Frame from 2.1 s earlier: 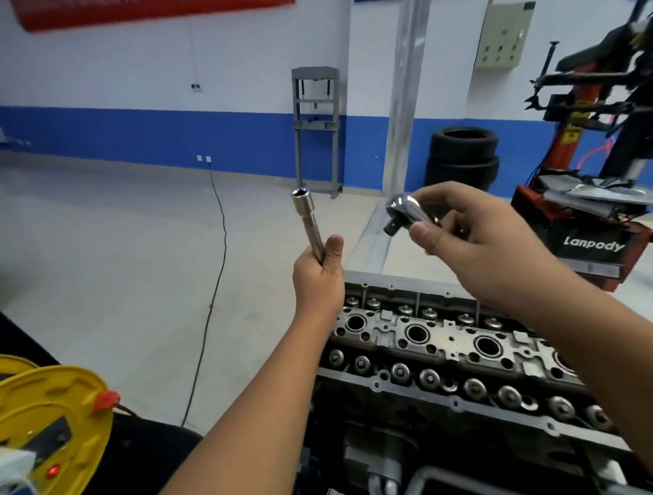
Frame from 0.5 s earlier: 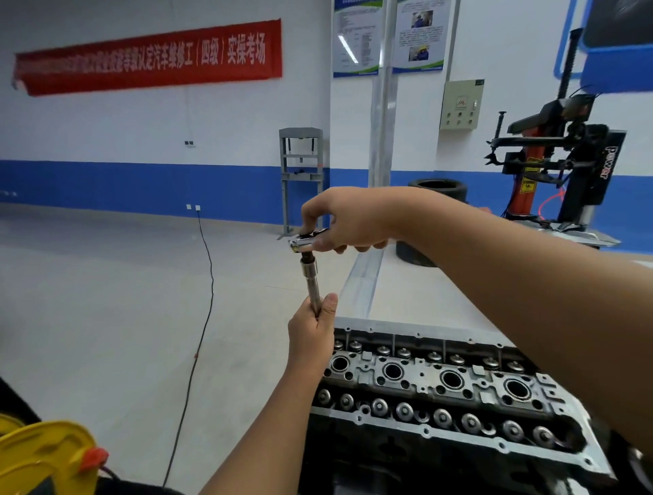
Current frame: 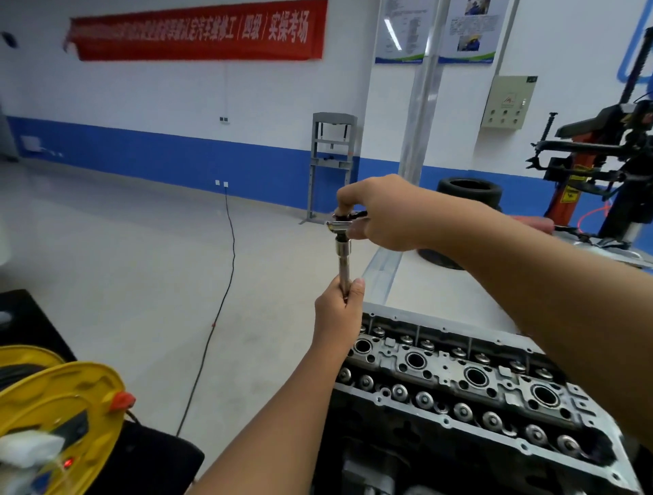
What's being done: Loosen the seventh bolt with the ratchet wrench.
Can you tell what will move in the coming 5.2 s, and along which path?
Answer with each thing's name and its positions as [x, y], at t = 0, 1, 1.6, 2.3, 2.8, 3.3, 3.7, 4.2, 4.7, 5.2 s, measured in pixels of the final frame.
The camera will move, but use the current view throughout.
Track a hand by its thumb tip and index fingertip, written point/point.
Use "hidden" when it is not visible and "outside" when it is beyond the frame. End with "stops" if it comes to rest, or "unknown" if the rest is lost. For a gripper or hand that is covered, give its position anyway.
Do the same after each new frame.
ratchet wrench with red handle: [439, 223] [415, 280] [439, 269] [425, 270] [436, 236] [415, 221] [399, 217] [406, 219] [402, 217] [396, 216]
left hand: [358, 278]/[354, 300] [356, 280]/[350, 302] [375, 255]/[367, 253] [355, 214]/[360, 238] [357, 220]/[359, 248] [388, 264]/[366, 257] [370, 257]/[362, 266] [373, 258]/[360, 264] [373, 256]/[363, 266] [368, 259]/[361, 269]
right hand: [345, 228]/[338, 219] [341, 244]/[344, 229] [449, 281]/[447, 272] [404, 304]/[443, 297] [433, 238]/[451, 236] [418, 225]/[412, 229] [409, 221]/[395, 222] [418, 221]/[414, 224] [411, 217]/[411, 219] [400, 220]/[394, 221]

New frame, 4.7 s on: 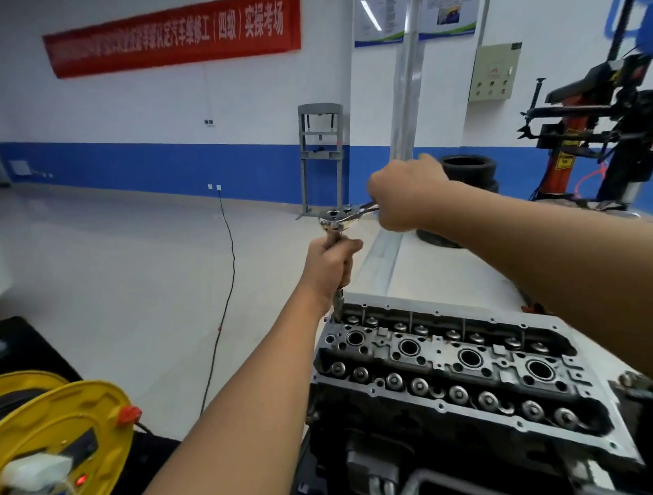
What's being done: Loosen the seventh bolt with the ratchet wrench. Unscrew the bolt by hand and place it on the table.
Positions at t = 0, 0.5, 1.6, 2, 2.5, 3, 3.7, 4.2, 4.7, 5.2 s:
ratchet wrench with red handle: [380, 204] [374, 204] [414, 236] [421, 237] [424, 167] [514, 396] [490, 397] stops
left hand: [357, 247]/[345, 258] [353, 250]/[344, 261] [350, 249]/[339, 264] [342, 252]/[353, 259] [332, 266]/[335, 263] [326, 266]/[340, 258] [331, 268]/[340, 268] [339, 276]/[337, 273] stops
right hand: [390, 203]/[389, 205] [379, 208]/[373, 209] [361, 229]/[334, 206] [386, 225]/[334, 201] [379, 149]/[360, 106] [437, 392]/[420, 369] [323, 229]/[324, 233] [317, 239]/[319, 250] [316, 250]/[318, 250] [321, 239]/[320, 245]

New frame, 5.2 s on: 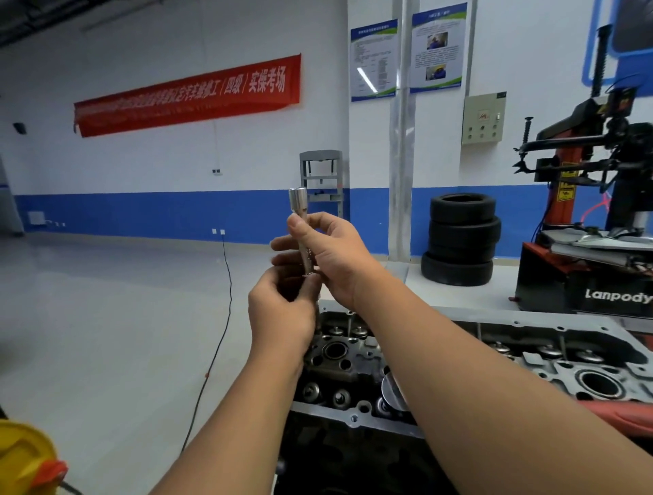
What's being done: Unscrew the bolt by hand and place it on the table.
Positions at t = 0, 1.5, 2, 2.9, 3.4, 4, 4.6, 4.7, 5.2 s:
long steel socket bit: [303, 231] [284, 233] stops
left hand: [312, 272]/[309, 265] [291, 265]/[314, 265] [292, 268]/[313, 265] [295, 268]/[312, 262] [294, 268]/[308, 262] [300, 256]/[306, 260] [288, 262]/[311, 257] [295, 262]/[304, 259] [303, 262]/[302, 261]
right hand: [288, 218]/[289, 230] [284, 227]/[280, 244] [282, 226]/[272, 247] [278, 225]/[271, 246] [278, 227]/[275, 245] [275, 237]/[276, 249] [278, 232]/[272, 248] [273, 237]/[276, 245] [274, 240]/[281, 245]

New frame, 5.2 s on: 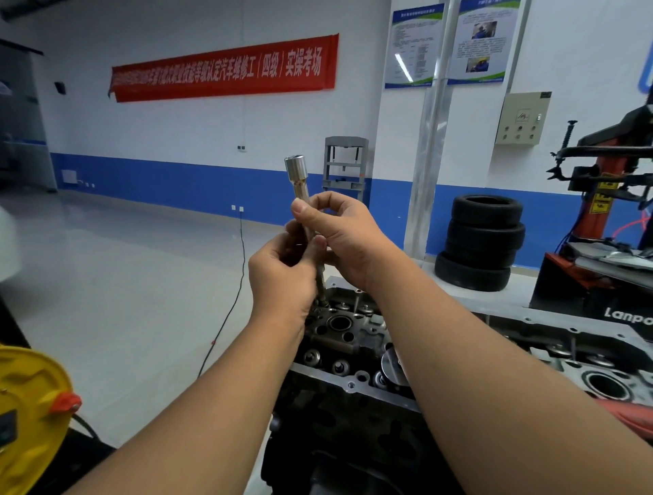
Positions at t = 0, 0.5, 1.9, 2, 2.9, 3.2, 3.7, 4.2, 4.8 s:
left hand: [319, 233]/[318, 232] [319, 234]/[316, 233] [317, 245]/[315, 229] [324, 243]/[310, 232] [315, 244]/[317, 230] [313, 243]/[329, 228] [312, 246]/[328, 229] [311, 245]/[323, 226] [326, 241]/[312, 226]
right hand: [292, 207]/[299, 214] [293, 206]/[296, 219] [295, 205]/[295, 216] [296, 206]/[300, 216] [299, 200]/[295, 218] [302, 199]/[296, 217] [304, 198]/[296, 216] [303, 199]/[293, 216] [298, 203]/[299, 216]

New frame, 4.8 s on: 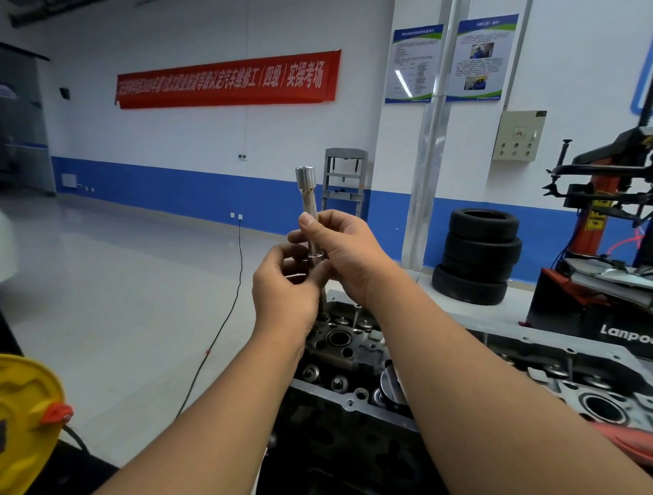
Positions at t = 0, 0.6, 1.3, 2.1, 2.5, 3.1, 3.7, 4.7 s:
left hand: [327, 256]/[314, 241] [313, 254]/[333, 236] [327, 254]/[322, 240] [321, 255]/[321, 247] [321, 256]/[321, 246] [310, 250]/[328, 243] [315, 256]/[320, 243] [320, 250]/[316, 250]
right hand: [300, 219]/[301, 231] [311, 209]/[301, 231] [301, 217]/[302, 233] [297, 219]/[300, 233] [300, 213]/[305, 230] [306, 211]/[296, 231] [301, 214]/[296, 233] [299, 219]/[298, 237]

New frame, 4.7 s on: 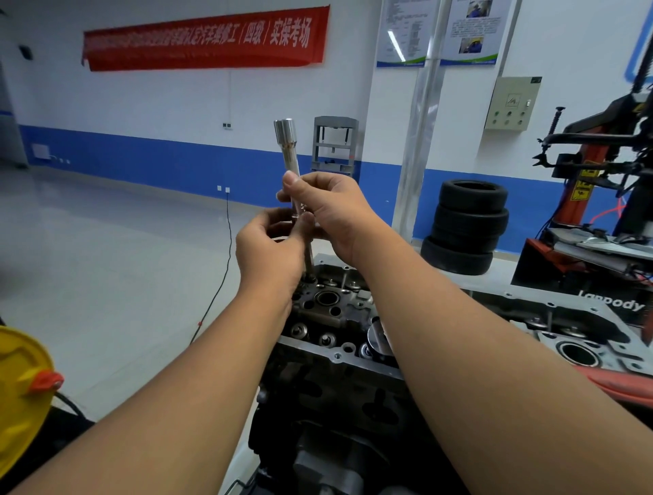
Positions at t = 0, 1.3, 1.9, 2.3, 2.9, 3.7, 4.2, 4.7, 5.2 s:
left hand: [307, 210]/[302, 210] [316, 216]/[304, 211] [294, 213]/[314, 207] [295, 210]/[315, 207] [309, 215]/[303, 208] [298, 215]/[314, 209] [301, 215]/[304, 211] [311, 214]/[302, 212] [307, 206]/[308, 207]

